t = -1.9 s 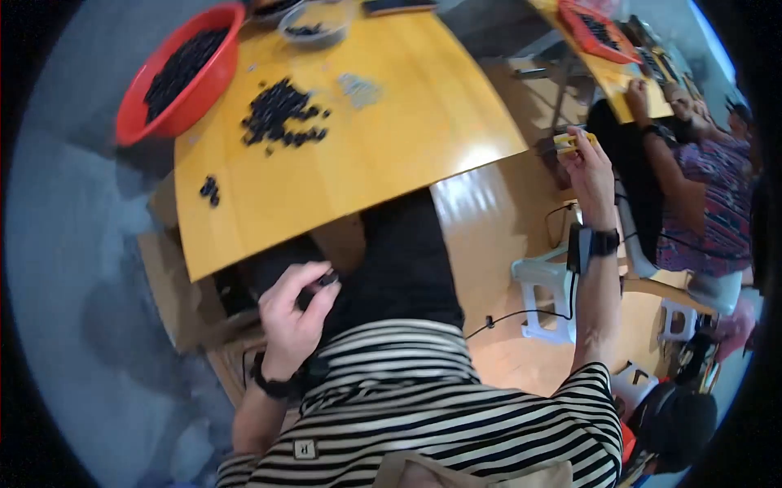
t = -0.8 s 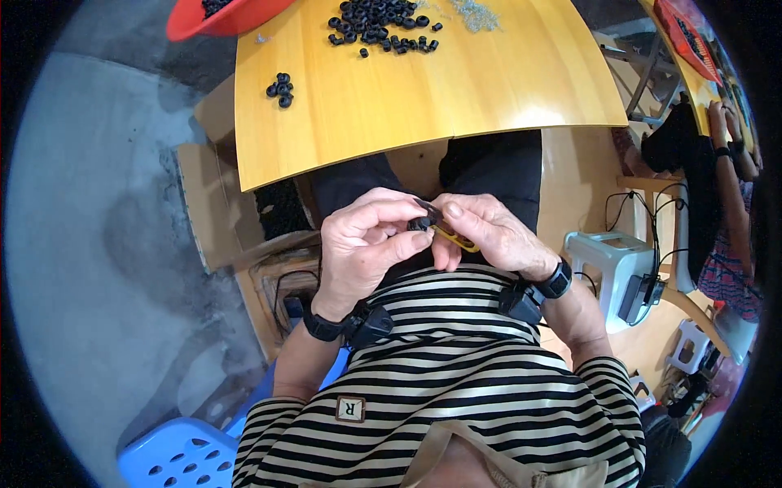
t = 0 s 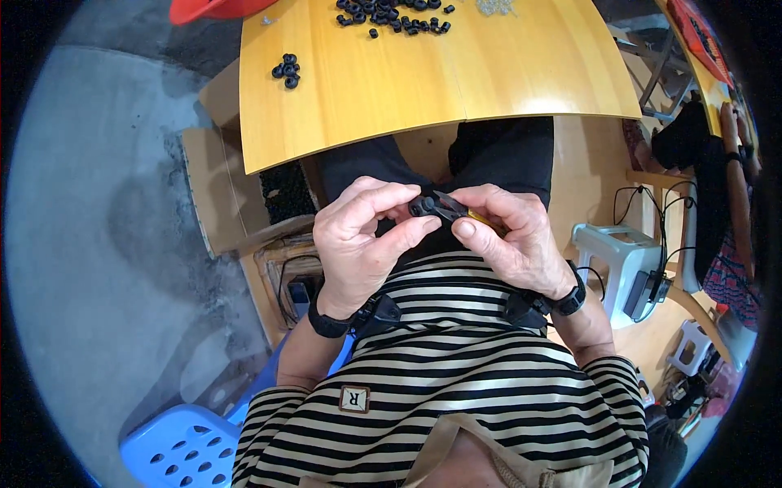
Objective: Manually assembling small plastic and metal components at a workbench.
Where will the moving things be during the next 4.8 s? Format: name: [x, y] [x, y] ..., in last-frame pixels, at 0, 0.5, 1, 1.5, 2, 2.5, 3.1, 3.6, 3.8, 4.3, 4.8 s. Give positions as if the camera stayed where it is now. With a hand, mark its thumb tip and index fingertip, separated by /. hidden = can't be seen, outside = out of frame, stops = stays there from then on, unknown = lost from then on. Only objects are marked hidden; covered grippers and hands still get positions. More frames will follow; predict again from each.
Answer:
yellow thread snips: [462, 212] [451, 214] [445, 215] [438, 209] [441, 196] [437, 114] [428, 72] [429, 73] [429, 72] [429, 73] [439, 62]
round black plastic housing: [422, 205] [425, 206] [425, 207] [421, 201] [420, 189] [416, 106] [410, 73] [413, 69] stops
left hand: [432, 222]/[418, 189] [430, 217]/[419, 190] [429, 217]/[422, 191] [423, 209]/[416, 185] [429, 209]/[417, 171] [426, 115]/[424, 100] [420, 77]/[417, 65] [420, 77]/[418, 59] [420, 77]/[418, 59] [417, 74]/[416, 59] [414, 76]/[411, 53]
right hand: [455, 230]/[449, 202] [449, 232]/[438, 206] [451, 232]/[433, 202] [450, 222]/[430, 200] [449, 212]/[437, 187] [448, 121]/[434, 132] [437, 74]/[434, 85] [440, 75]/[426, 85] [445, 66]/[435, 107] [439, 71]/[434, 104] [438, 64]/[425, 65]

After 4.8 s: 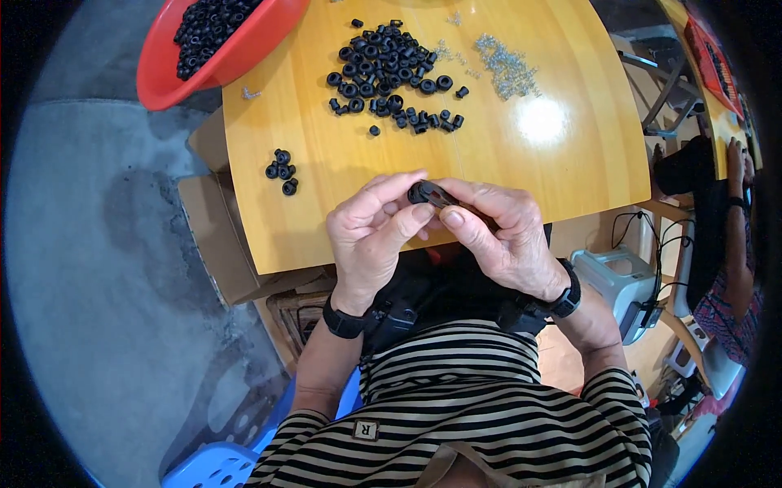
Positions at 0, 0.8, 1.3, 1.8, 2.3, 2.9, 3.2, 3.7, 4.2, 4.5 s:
yellow thread snips: [450, 201] [437, 198] [441, 190] [446, 205] [446, 213] [437, 178] [438, 156] [510, 191] [614, 95] [598, 86]
round black plastic housing: [419, 193] [420, 192] [422, 186] [425, 200] [427, 210] [428, 190] [412, 177] [302, 207] [258, 165] [281, 155]
left hand: [422, 206]/[418, 171] [425, 204]/[425, 177] [429, 198]/[426, 172] [433, 207]/[426, 184] [441, 214]/[429, 198] [437, 194]/[429, 182] [420, 179]/[417, 166] [313, 207]/[312, 184] [251, 169]/[263, 155] [280, 155]/[295, 153]
right hand: [449, 213]/[434, 197] [449, 212]/[437, 202] [451, 200]/[439, 204] [448, 220]/[452, 220] [444, 232]/[460, 227] [452, 179]/[450, 230] [459, 159]/[448, 197] [523, 206]/[518, 190] [616, 99]/[622, 94] [599, 89]/[609, 82]

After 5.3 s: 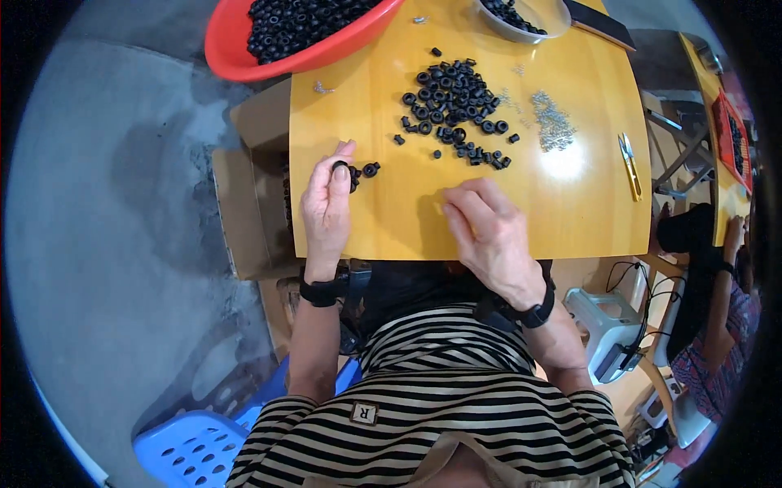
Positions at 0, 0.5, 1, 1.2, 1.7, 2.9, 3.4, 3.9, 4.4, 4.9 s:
round black plastic housing: [340, 167] [383, 213] [435, 239] [448, 229] [458, 217] [457, 234] [448, 233] [440, 233] stops
left hand: [342, 167]/[351, 158] [385, 224]/[389, 196] [442, 249]/[441, 217] [456, 245]/[454, 211] [455, 230]/[461, 205] [456, 242]/[460, 223] [465, 256]/[467, 240] [460, 264]/[459, 242] [432, 243]/[429, 224] [436, 241]/[434, 225]
right hand: [453, 206]/[451, 194] [464, 224]/[461, 218] [447, 223]/[432, 239] [461, 219]/[444, 235] [576, 165]/[580, 161] [479, 240]/[487, 241] [469, 250]/[469, 251] [457, 246]/[456, 260] outside/[583, 481] outside

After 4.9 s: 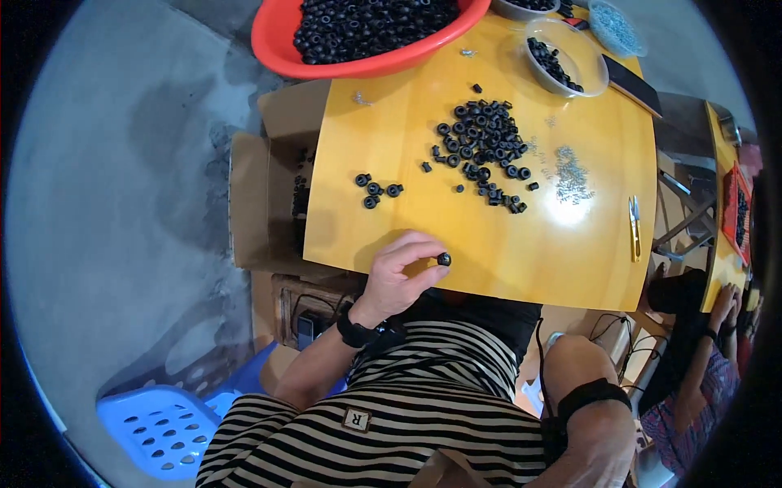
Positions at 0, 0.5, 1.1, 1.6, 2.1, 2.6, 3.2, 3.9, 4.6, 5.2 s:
round black plastic housing: [444, 259] [441, 259] [445, 259] [443, 262] [443, 266] [442, 263] [447, 272] [473, 297] [472, 293] [475, 288]
tiny metal spring: hidden hidden hidden hidden hidden [443, 263] [449, 272] [475, 295] [475, 291] [478, 289]
left hand: [443, 268]/[445, 253] [440, 268]/[443, 251] [444, 267]/[445, 252] [444, 272]/[441, 256] [445, 275]/[442, 257] [442, 273]/[441, 256] [443, 283]/[447, 263] [472, 308]/[481, 283] [470, 306]/[476, 280] [471, 302]/[479, 274]
right hand: outside outside outside [452, 200]/[449, 190] [437, 189]/[437, 180] [519, 201]/[519, 189] [528, 224]/[531, 209] [506, 278]/[499, 261] [510, 282]/[510, 263] [496, 294]/[499, 277]

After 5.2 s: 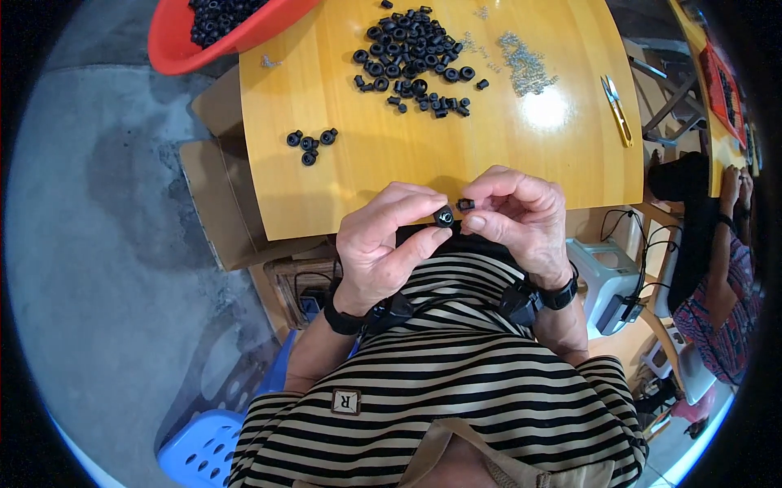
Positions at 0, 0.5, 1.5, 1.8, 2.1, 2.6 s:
small black plastic plunger: [466, 204] [460, 209] [467, 212] [465, 213] [460, 214] [467, 222]
right hand: [470, 218]/[468, 197] [467, 224]/[464, 197] [466, 227]/[470, 205] [463, 226]/[467, 205] [459, 226]/[461, 207] [467, 234]/[469, 213]

